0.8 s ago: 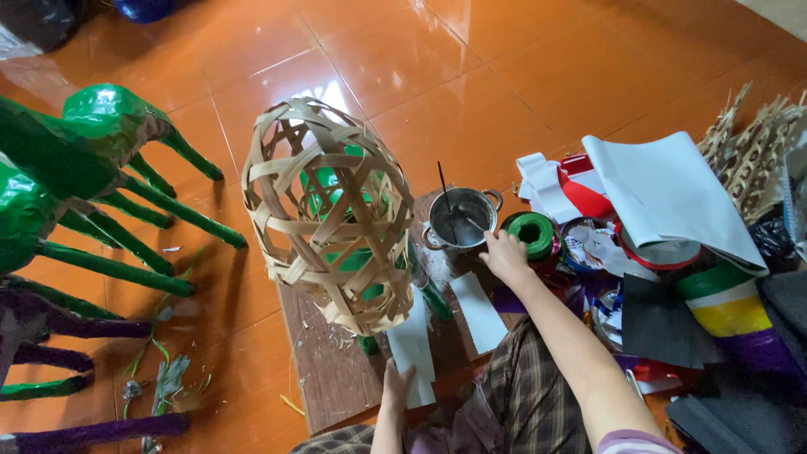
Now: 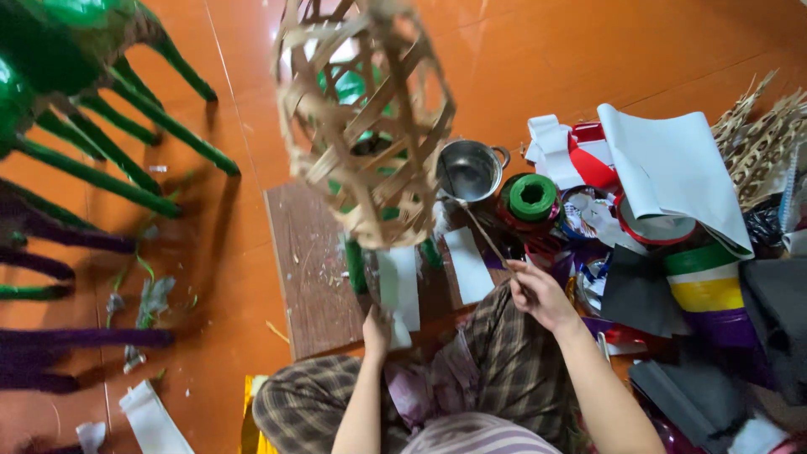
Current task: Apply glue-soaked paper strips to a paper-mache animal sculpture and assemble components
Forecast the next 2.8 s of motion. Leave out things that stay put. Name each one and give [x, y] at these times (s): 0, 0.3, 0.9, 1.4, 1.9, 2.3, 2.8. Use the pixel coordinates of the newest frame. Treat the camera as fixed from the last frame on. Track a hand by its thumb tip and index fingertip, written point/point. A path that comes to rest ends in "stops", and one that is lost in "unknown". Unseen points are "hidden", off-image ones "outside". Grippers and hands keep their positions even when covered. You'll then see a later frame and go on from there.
thin glue brush stick: [487, 238] [428, 330] [394, 303] [432, 355] [392, 272] [414, 281] [443, 206]
white paper strip: [393, 298] [394, 307] [398, 303] [393, 286] [387, 300] [385, 298] [365, 310]
left hand: [392, 310]/[380, 305] [395, 317]/[394, 316] [396, 327]/[396, 326] [388, 315]/[387, 318] [384, 320]/[381, 326] [382, 320]/[380, 324] [353, 316]/[365, 304]
right hand: [520, 275]/[508, 262] [475, 348]/[463, 342] [424, 329]/[413, 311] [449, 372]/[439, 369] [419, 304]/[407, 287] [423, 299]/[416, 285] [463, 230]/[463, 224]

